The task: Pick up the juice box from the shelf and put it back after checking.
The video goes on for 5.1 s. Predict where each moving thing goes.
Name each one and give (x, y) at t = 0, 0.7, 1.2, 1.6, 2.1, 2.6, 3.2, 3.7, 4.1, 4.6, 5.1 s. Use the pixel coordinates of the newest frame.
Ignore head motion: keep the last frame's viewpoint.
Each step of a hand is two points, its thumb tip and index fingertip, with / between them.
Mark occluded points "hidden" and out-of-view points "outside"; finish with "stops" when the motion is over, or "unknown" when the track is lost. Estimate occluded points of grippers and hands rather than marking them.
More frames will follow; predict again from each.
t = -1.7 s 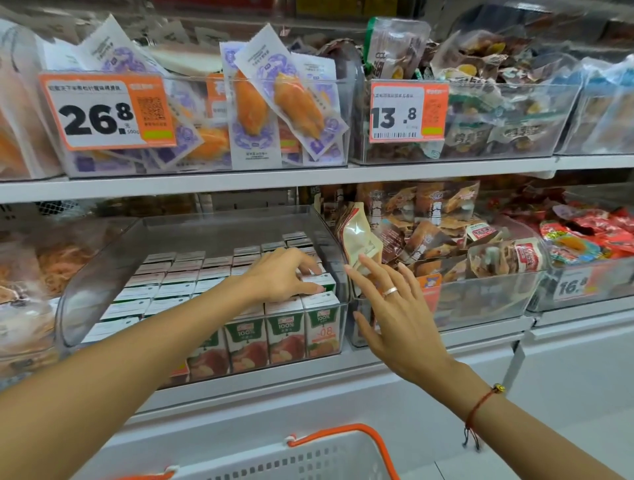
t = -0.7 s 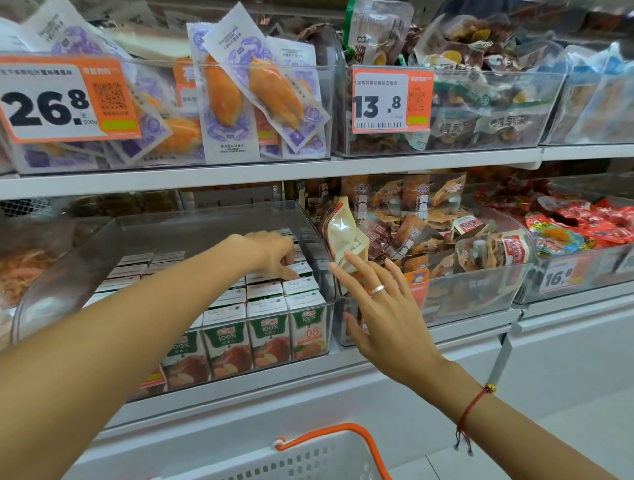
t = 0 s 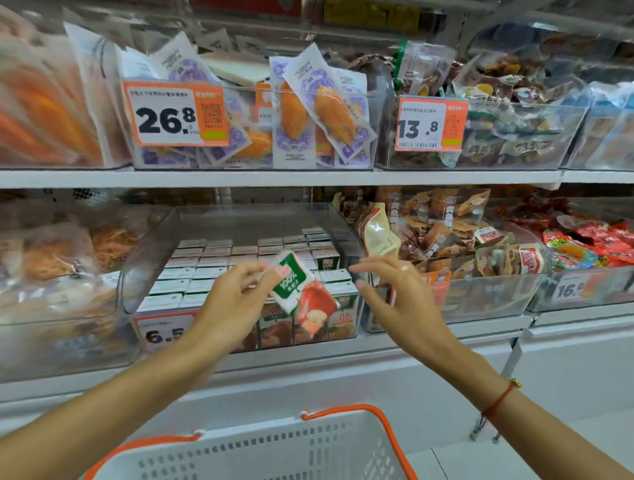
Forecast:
red apple juice box: (301, 292) (260, 397) (236, 364) (237, 374) (259, 386) (245, 370) (253, 366) (249, 375) (248, 370) (237, 368) (258, 398)
left hand: (281, 267)/(281, 268) (242, 377)/(259, 375) (219, 358)/(242, 360) (226, 361)/(230, 361) (251, 376)/(254, 356) (234, 363)/(242, 360) (232, 357)/(246, 353) (258, 379)/(252, 351) (252, 399)/(247, 330) (231, 361)/(223, 315) (243, 370)/(261, 417)
right hand: (359, 282)/(350, 269) (263, 361)/(249, 381) (252, 395)/(241, 369) (240, 416)/(252, 363) (265, 360)/(261, 349) (243, 401)/(252, 369) (265, 370)/(254, 368) (247, 417)/(265, 377) (260, 374)/(261, 351) (262, 391)/(252, 346) (257, 378)/(251, 378)

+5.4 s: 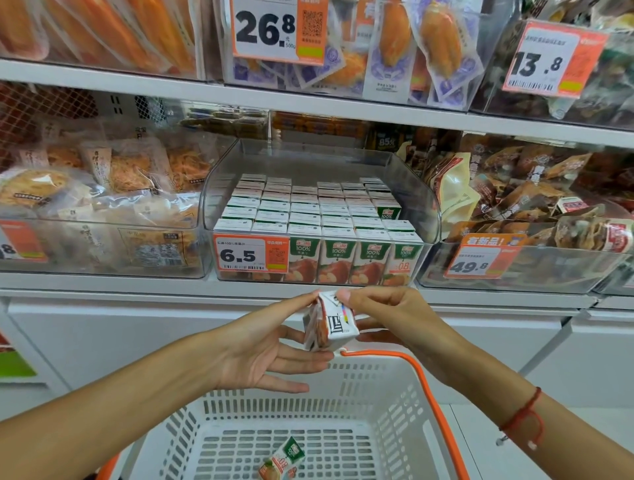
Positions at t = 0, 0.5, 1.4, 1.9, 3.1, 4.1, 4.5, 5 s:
red apple juice box: (330, 322) (329, 297) (379, 246) (391, 188) (392, 214) stops
red apple juice box: (388, 209) (388, 209) (388, 209) (388, 209) (387, 206) (383, 169) (333, 298) (335, 314)
left hand: (325, 296)/(322, 342) (335, 300)/(304, 276) (361, 225)/(348, 217) (393, 181)/(381, 164) (387, 205)/(383, 200) (375, 145)/(365, 148) (324, 249)/(329, 253) (318, 309)/(321, 299)
right hand: (342, 295)/(328, 299) (327, 319)/(331, 282) (369, 273)/(383, 223) (433, 232)/(442, 207) (432, 235)/(440, 209) (433, 239)/(444, 207) (349, 256)/(319, 270) (342, 277)/(320, 299)

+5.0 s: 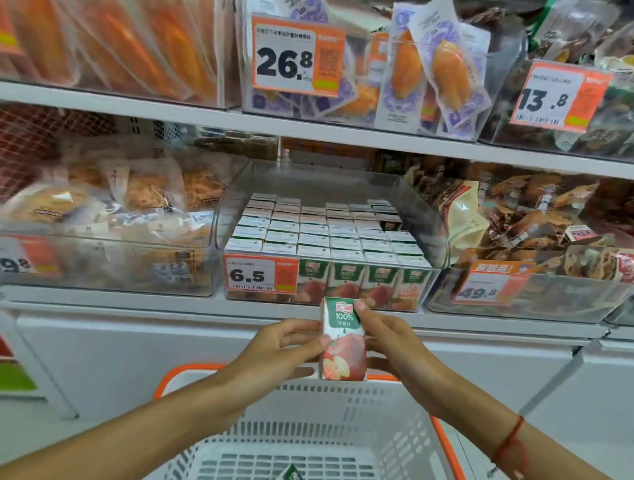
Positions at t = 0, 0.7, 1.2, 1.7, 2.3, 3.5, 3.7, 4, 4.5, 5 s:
red apple juice box: (344, 339) (330, 332) (334, 333) (331, 321) (328, 327) (320, 324) (329, 324) (333, 337) (345, 314) (342, 314)
left hand: (327, 334)/(329, 323) (331, 323)/(320, 319) (329, 324)/(335, 316) (331, 359)/(324, 305) (338, 331)/(322, 300) (317, 323)/(317, 319) (319, 317)/(326, 327) (321, 322)/(324, 336) (333, 339)/(330, 290) (330, 328)/(331, 286)
right hand: (351, 301)/(328, 323) (321, 372)/(333, 297) (349, 317)/(342, 315) (353, 344)/(348, 325) (349, 337)/(341, 310) (325, 346)/(332, 313) (356, 328)/(342, 312) (356, 327)/(343, 328) (365, 336)/(357, 294) (356, 345)/(350, 303)

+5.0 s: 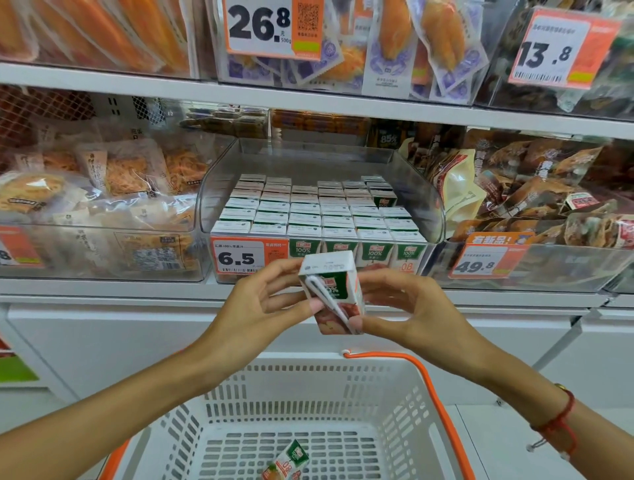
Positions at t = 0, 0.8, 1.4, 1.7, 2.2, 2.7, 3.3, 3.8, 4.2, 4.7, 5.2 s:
red apple juice box: (333, 292) (324, 292) (345, 275) (392, 232) (377, 174) (395, 188) (391, 203) stops
orange and green juice box: (384, 198) (384, 198) (384, 198) (384, 198) (384, 198) (384, 198) (384, 198) (384, 198) (383, 197) (389, 171) (356, 275)
left hand: (320, 307)/(320, 264) (320, 295)/(319, 274) (335, 287)/(329, 248) (374, 233)/(368, 209) (372, 180)/(354, 170) (394, 194)/(386, 174) (386, 202)/(387, 199) (382, 197)/(379, 193) (381, 199)/(375, 191) (388, 157)/(384, 147) (340, 232)/(341, 231)
right hand: (348, 323)/(341, 280) (335, 304)/(336, 275) (358, 278)/(345, 268) (406, 223)/(386, 233) (442, 224)/(442, 207) (443, 226)/(445, 203) (442, 226)/(446, 202) (444, 223)/(446, 201) (445, 224)/(446, 204) (442, 226)/(442, 207) (379, 230)/(350, 249)

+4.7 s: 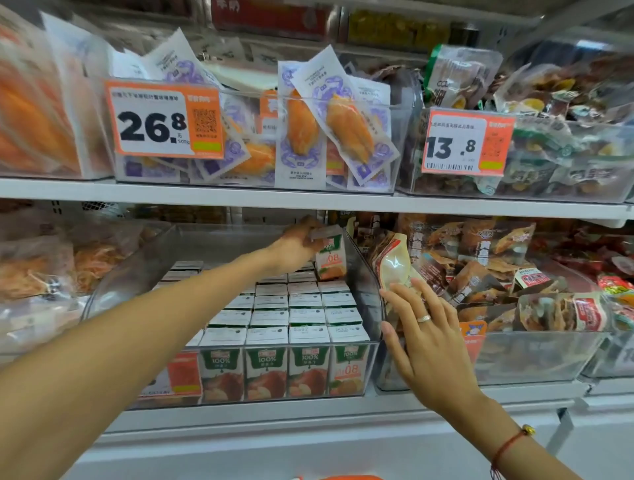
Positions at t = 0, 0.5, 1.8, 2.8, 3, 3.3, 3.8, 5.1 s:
orange and green juice box: (330, 253) (249, 420) outside (215, 451) (215, 473) (211, 460) (210, 445) (229, 442)
left hand: (327, 239)/(324, 228) (227, 359)/(242, 349) outside/(224, 459) (211, 461)/(230, 443) (211, 466)/(232, 460) (212, 443)/(220, 453) (197, 452)/(228, 433) outside/(216, 419)
right hand: (383, 320)/(384, 295) (274, 357)/(247, 378) (237, 422)/(240, 440) (232, 463)/(246, 405) (241, 465)/(244, 447) outside/(227, 440) outside/(214, 474) outside/(241, 415)

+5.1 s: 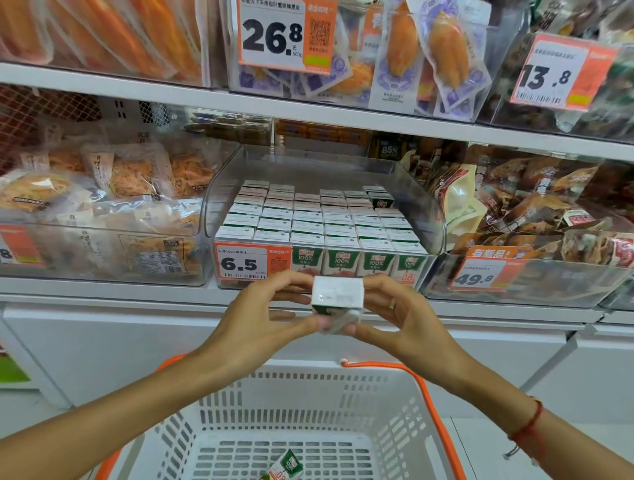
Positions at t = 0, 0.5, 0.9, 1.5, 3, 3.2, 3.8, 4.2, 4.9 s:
orange and green juice box: (337, 302) (334, 310) (338, 337) (349, 290) (391, 194) (389, 198) (389, 204) stops
left hand: (332, 322)/(328, 286) (321, 291)/(315, 270) (322, 310)/(317, 326) (312, 279)/(318, 286) (388, 200)/(388, 180) (388, 207)/(386, 197) (382, 200)/(374, 194) (386, 197)/(371, 191) (350, 161)/(346, 172)
right hand: (345, 328)/(341, 288) (346, 299)/(342, 270) (338, 307)/(336, 331) (342, 312)/(349, 263) (441, 227)/(446, 198) (441, 227)/(446, 200) (441, 228)/(446, 200) (441, 229)/(445, 201) (438, 232)/(441, 209)

